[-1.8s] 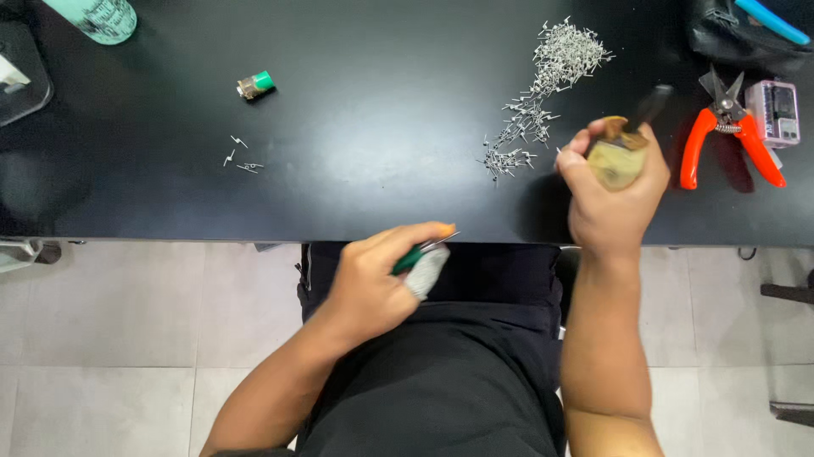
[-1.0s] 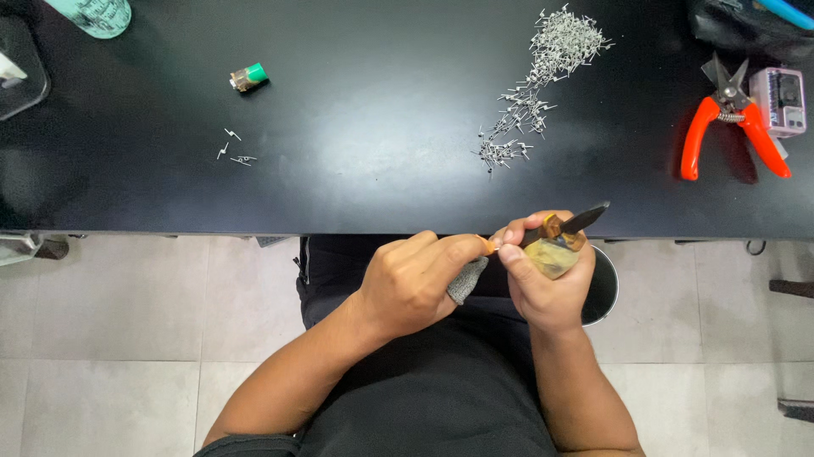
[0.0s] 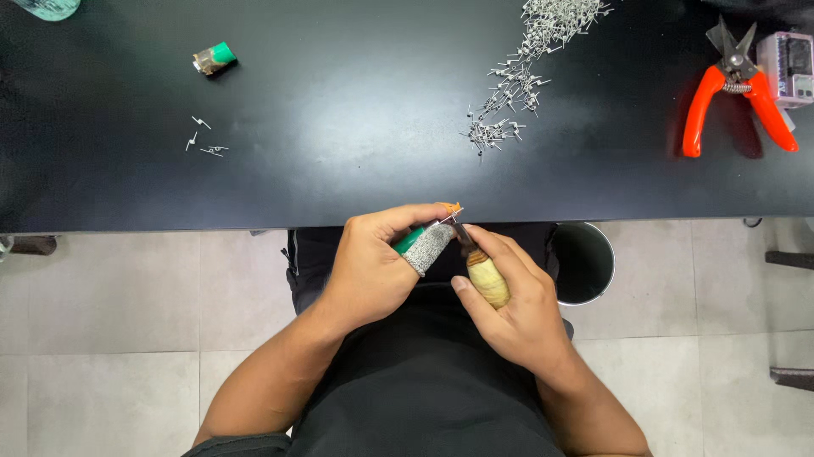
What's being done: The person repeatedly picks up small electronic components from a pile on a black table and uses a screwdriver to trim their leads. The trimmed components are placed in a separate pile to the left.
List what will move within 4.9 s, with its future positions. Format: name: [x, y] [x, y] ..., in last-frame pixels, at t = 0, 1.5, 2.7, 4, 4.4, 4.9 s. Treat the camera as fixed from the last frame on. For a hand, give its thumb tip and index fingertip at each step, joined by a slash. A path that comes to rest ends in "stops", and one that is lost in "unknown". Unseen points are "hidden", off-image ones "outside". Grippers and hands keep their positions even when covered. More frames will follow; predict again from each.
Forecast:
screwdriver-like blade tool with yellow wrapped handle: [482, 268] [481, 282] [617, 165] [554, 104] [597, 105] [582, 195]
green-handled holder tool: [412, 237] [403, 235] [318, 203] [369, 203] [375, 212] [446, 243]
small metal component with leads: [454, 215] [445, 216] [365, 174] [210, 133] stops
left hand: [445, 231]/[453, 209] [432, 236]/[448, 215] [357, 203]/[370, 184] [392, 201]/[403, 174] [407, 207]/[412, 179] [471, 236]/[488, 220]
right hand: [456, 277]/[465, 228] [462, 293]/[463, 244] [562, 182]/[629, 109] [517, 131]/[523, 93] [518, 143]/[542, 100] [516, 206]/[550, 169]

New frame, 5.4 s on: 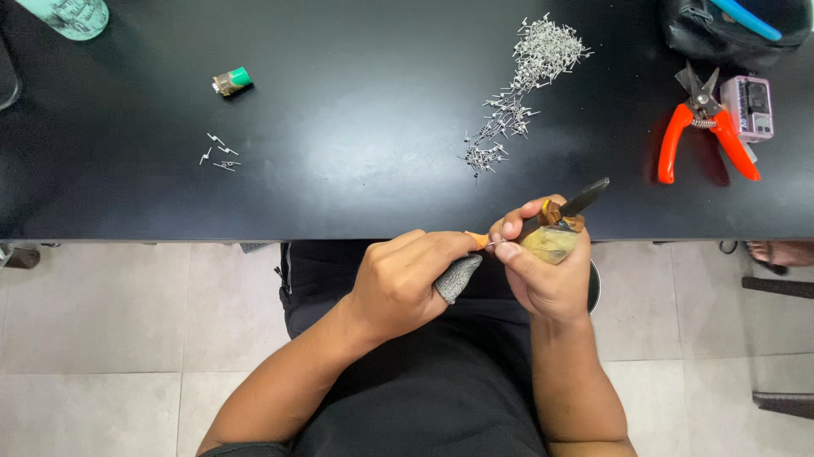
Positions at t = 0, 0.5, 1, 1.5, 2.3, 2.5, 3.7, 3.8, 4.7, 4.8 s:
screwdriver-like blade tool with yellow wrapped handle: [557, 231] [568, 222] [543, 238] [492, 279] [479, 282] [474, 283] [475, 289] [472, 289] [479, 285] [481, 285]
small metal component with leads: [493, 244] [485, 241] [486, 242] [449, 220] [454, 230] [448, 224] [445, 227] [442, 232] [446, 220] [449, 222]
left hand: [463, 244]/[484, 245] [457, 242]/[476, 240] [458, 249]/[480, 244] [447, 242]/[454, 218] [430, 257]/[454, 228] [434, 249]/[451, 223] [413, 233]/[434, 225] [427, 242]/[440, 230] [437, 237]/[444, 217] [430, 246]/[447, 221]
right hand: [494, 248]/[524, 214] [512, 247]/[540, 203] [481, 250]/[514, 221] [471, 290]/[486, 226] [461, 292]/[464, 245] [456, 296]/[459, 249] [456, 292]/[459, 249] [458, 290]/[459, 247] stops

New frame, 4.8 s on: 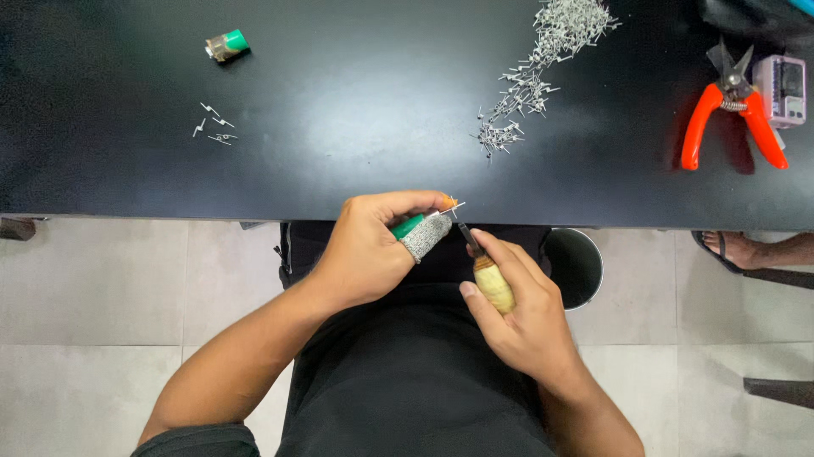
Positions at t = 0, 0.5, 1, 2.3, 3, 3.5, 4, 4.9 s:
screwdriver-like blade tool with yellow wrapped handle: [488, 274] [479, 273] [481, 273] [485, 273] [475, 281] [514, 314] [506, 302] [499, 142]
green-handled holder tool: [410, 226] [416, 230] [416, 230] hidden hidden hidden hidden [309, 188]
small metal component with leads: [457, 207] [460, 213] [461, 215] [451, 218] [438, 229] [436, 341] [431, 322] [228, 122]
left hand: [435, 232]/[454, 206] [423, 239]/[460, 211] [440, 234]/[458, 211] [397, 248]/[445, 220] [434, 242]/[434, 227] [426, 333]/[408, 334] [418, 315]/[407, 323] [334, 162]/[323, 127]
right hand: [468, 283]/[473, 233] [461, 283]/[472, 233] [463, 280]/[472, 230] [466, 285]/[468, 234] [473, 280]/[474, 234] [504, 306]/[475, 312] [501, 302]/[474, 293] [501, 161]/[499, 143]

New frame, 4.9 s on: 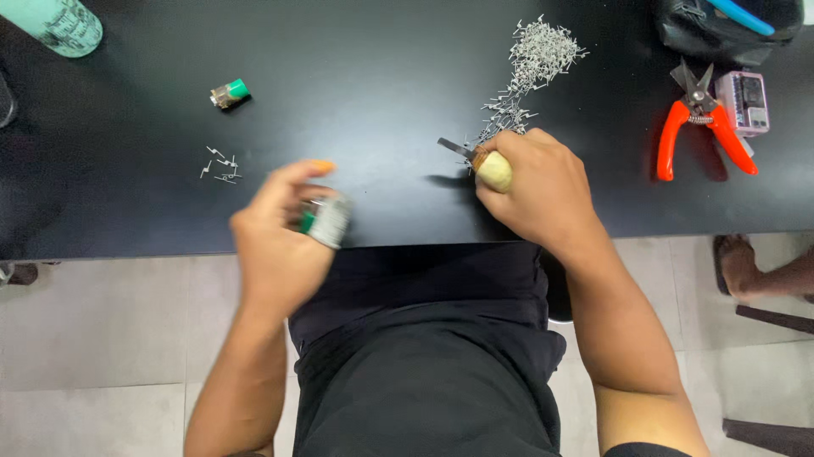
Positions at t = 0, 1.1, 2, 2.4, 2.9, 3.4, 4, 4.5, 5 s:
screwdriver-like blade tool with yellow wrapped handle: [486, 166] [512, 253] [474, 294] [477, 292] [474, 294] stops
green-handled holder tool: [310, 220] [418, 278] [405, 265] [402, 265] [399, 265] [396, 265] [394, 264] [398, 266] [400, 268]
small metal component with leads: hidden [467, 259] [446, 243] [448, 234] [441, 243] [440, 244] [434, 242] [438, 245] [438, 250]
left hand: [333, 194]/[321, 163] [454, 275]/[469, 259] [440, 264]/[445, 233] [411, 252]/[440, 232] [419, 257]/[437, 240] [429, 260]/[440, 240] [413, 268]/[433, 243] [401, 276]/[437, 246] [410, 277]/[438, 251]
right hand: [489, 184]/[486, 168] [462, 269]/[487, 236] [457, 303]/[459, 258] [460, 303]/[462, 255] [456, 302]/[456, 258] [454, 303]/[454, 257] [455, 310]/[453, 261] [457, 305]/[457, 255] [453, 309]/[452, 261]

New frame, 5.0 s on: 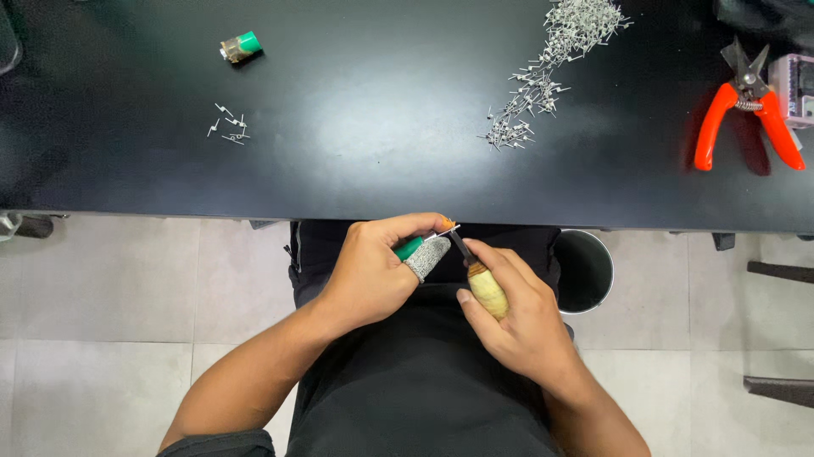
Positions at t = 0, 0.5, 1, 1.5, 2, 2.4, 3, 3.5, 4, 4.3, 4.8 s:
screwdriver-like blade tool with yellow wrapped handle: [482, 281] [490, 278] [482, 282] [486, 279] [485, 286] [497, 275] [526, 310] [521, 314] stops
green-handled holder tool: [411, 246] hidden hidden hidden [424, 268] hidden hidden hidden hidden hidden hidden
small metal component with leads: [453, 230] [449, 222] [455, 228] [450, 223] [445, 234] [450, 239] [452, 325] [449, 318] stops
left hand: [421, 256]/[452, 231] [428, 235]/[441, 221] [400, 255]/[452, 233] [394, 252]/[444, 230] [442, 237]/[445, 241] [436, 241]/[433, 227] [435, 324]/[425, 324] [436, 301]/[421, 321] [435, 323]/[425, 325] [437, 304]/[418, 321] [440, 321]/[428, 325]
right hand: [464, 292]/[467, 242] [472, 292]/[472, 241] [466, 296]/[469, 245] [470, 290]/[471, 239] [471, 294]/[466, 247] [494, 273]/[489, 236] [516, 301]/[491, 302] [518, 311]/[497, 302] [508, 319]/[487, 300] [511, 311]/[491, 297] [512, 324]/[491, 300]

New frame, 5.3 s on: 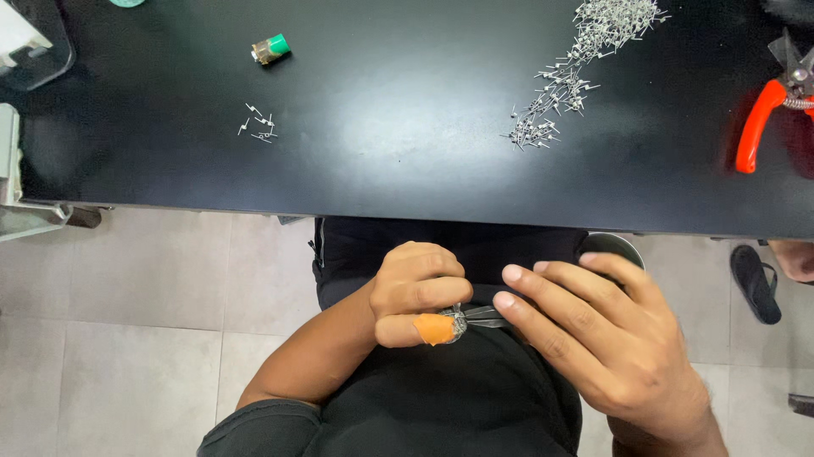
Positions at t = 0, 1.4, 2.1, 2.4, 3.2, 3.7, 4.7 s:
screwdriver-like blade tool with yellow wrapped handle: [529, 317] [531, 320] [531, 318] [630, 218] [565, 112] [563, 129] [572, 148]
green-handled holder tool: hidden hidden hidden hidden [382, 190] [437, 205] [437, 205]
small metal component with leads: [463, 316] [467, 314] [467, 314] [404, 243] [278, 99] stops
left hand: [450, 306]/[431, 319] [454, 300]/[436, 315] [458, 302]/[444, 317] [414, 277]/[428, 270] [403, 184]/[399, 139] [467, 204]/[470, 170] [459, 203]/[470, 178]
right hand: [523, 310]/[505, 297] [530, 311]/[510, 292] [538, 311]/[510, 293] [570, 219]/[594, 182] [551, 140]/[559, 103] [550, 155]/[552, 115] [562, 169]/[563, 137]

